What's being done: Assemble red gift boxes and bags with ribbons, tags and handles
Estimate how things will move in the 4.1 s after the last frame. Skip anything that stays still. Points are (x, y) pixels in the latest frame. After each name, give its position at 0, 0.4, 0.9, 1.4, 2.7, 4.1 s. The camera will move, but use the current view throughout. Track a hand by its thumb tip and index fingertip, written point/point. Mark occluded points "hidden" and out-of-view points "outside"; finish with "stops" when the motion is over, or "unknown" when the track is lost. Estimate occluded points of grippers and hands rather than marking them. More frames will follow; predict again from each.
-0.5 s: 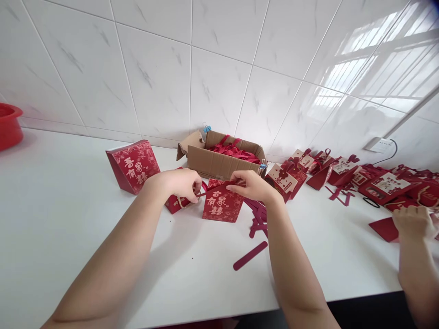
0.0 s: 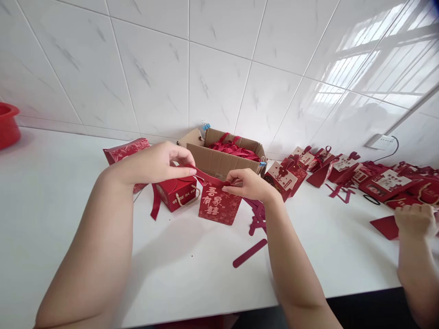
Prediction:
red gift box with gold characters: (219, 202) (206, 203) (212, 188) (210, 187) (215, 193) (218, 201)
red satin ribbon: (195, 172) (210, 165) (211, 159) (215, 166) (221, 173) (221, 178)
left hand: (195, 175)/(192, 174) (212, 160)/(210, 159) (204, 153)/(210, 150) (218, 164)/(220, 162) (223, 180)/(220, 178) (220, 186)/(224, 183)
right hand: (225, 189)/(229, 189) (215, 188)/(220, 190) (225, 173)/(219, 179) (233, 173)/(223, 184) (224, 181)/(226, 179) (227, 182)/(221, 183)

